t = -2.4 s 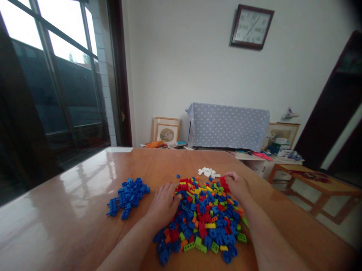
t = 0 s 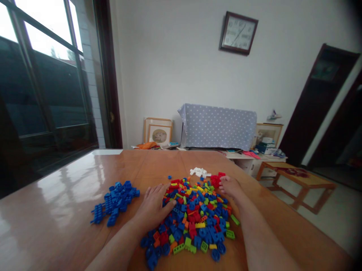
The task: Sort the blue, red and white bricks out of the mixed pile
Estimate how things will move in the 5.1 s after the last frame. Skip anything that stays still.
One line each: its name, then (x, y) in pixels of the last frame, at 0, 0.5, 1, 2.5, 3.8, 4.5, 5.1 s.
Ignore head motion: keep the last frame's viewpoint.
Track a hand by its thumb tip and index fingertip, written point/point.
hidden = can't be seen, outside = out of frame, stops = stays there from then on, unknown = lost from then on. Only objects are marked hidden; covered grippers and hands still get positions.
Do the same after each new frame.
red brick: hidden hidden hidden hidden hidden (172, 199) (185, 185)
left hand: (174, 201)/(172, 185) (174, 200)/(173, 185) (180, 215)/(180, 197) (154, 198)/(159, 198) (157, 201)/(163, 201) (166, 204)/(174, 189) (171, 199)/(174, 194)
right hand: (219, 180)/(218, 181) (212, 183)/(210, 182) (197, 189)/(194, 187) (183, 211)/(176, 204) (170, 221)/(169, 221) (176, 202)/(174, 204) (190, 184)/(186, 186)

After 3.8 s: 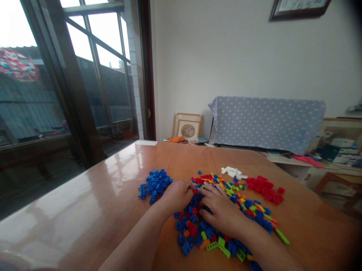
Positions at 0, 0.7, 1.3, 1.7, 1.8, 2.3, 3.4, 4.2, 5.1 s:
red brick: hidden (205, 192) (219, 182) (265, 188) (265, 187) hidden hidden hidden hidden
red brick: hidden hidden (206, 189) (201, 186) (201, 186) (211, 189) (243, 179) hidden hidden
left hand: (189, 191)/(195, 193) (200, 196)/(207, 183) (204, 192)/(207, 188) (202, 191)/(205, 187) (202, 191)/(205, 187) (209, 199)/(212, 188) (189, 182)/(192, 180) (188, 194)/(193, 191) (193, 192)/(197, 193)
right hand: (203, 213)/(201, 212) (210, 196)/(207, 198) (225, 182)/(219, 182) (263, 181)/(266, 181) (264, 180)/(266, 181) (214, 190)/(213, 193) (247, 180)/(245, 180) (228, 202)/(228, 203) (221, 200)/(221, 197)

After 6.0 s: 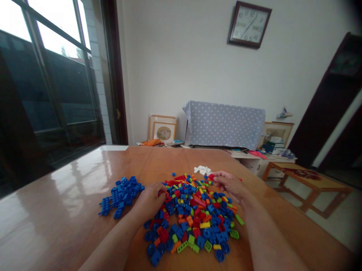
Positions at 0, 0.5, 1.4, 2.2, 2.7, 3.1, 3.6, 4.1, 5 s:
red brick: (211, 177) (226, 178) hidden hidden hidden hidden hidden hidden hidden
red brick: hidden hidden hidden (191, 198) (226, 179) (223, 177) hidden hidden hidden
left hand: (162, 195)/(166, 193) (162, 195)/(165, 194) (168, 201)/(171, 196) (172, 197)/(177, 195) (170, 195)/(173, 196) (170, 196)/(173, 196) (174, 199)/(177, 195) (182, 220)/(180, 190) (168, 197)/(174, 197)
right hand: (216, 180)/(214, 177) (226, 176)/(226, 177) (198, 193)/(192, 189) (196, 200)/(195, 197) (224, 181)/(226, 182) (219, 177)/(218, 177) (204, 181)/(202, 176) (192, 193)/(187, 182) (200, 196)/(192, 187)

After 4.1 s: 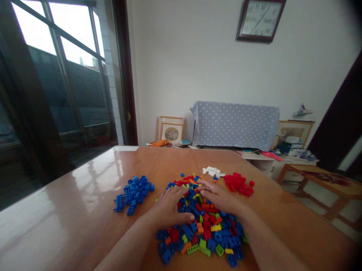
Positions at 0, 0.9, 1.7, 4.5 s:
left hand: (192, 220)/(189, 190) (178, 197)/(183, 197) (183, 207)/(189, 201) (180, 196)/(180, 193)
right hand: (201, 194)/(196, 183) (209, 197)/(201, 188) (206, 203)/(198, 190) (220, 193)/(221, 196)

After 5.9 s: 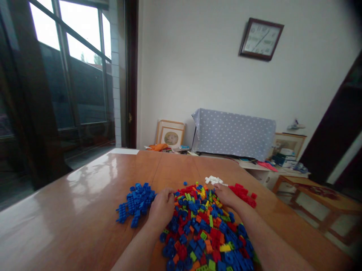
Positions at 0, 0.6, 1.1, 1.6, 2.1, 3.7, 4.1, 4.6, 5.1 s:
left hand: (171, 195)/(174, 196) (166, 189)/(167, 186) (170, 186)/(173, 189) (175, 187)/(179, 192) (169, 184)/(174, 191) unknown
right hand: (213, 192)/(211, 193) (201, 180)/(199, 183) (179, 191)/(184, 194) (189, 201)/(191, 205) (196, 181)/(194, 183) (242, 202)/(237, 204) (235, 227)/(236, 216) (221, 208)/(218, 200) (219, 197)/(212, 194)

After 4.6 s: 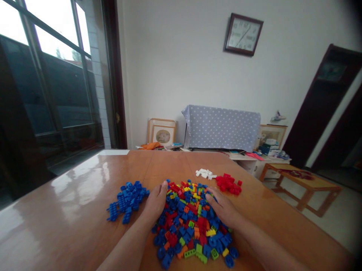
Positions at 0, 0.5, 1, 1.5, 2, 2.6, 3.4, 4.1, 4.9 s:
blue brick: hidden hidden hidden hidden (193, 195) (165, 185) hidden hidden hidden
left hand: (167, 183)/(169, 192) (167, 182)/(168, 192) (167, 183)/(168, 192) (170, 184)/(170, 191) (185, 196)/(186, 195) (163, 188)/(164, 185) (136, 190)/(134, 187) (164, 190)/(167, 189) (185, 200)/(188, 195)
right hand: (208, 196)/(206, 189) (204, 186)/(200, 185) (222, 195)/(223, 201) (223, 212)/(224, 209) (196, 200)/(195, 196) (202, 192)/(200, 187) (223, 190)/(224, 193) (224, 206)/(221, 202) (212, 202)/(212, 201)

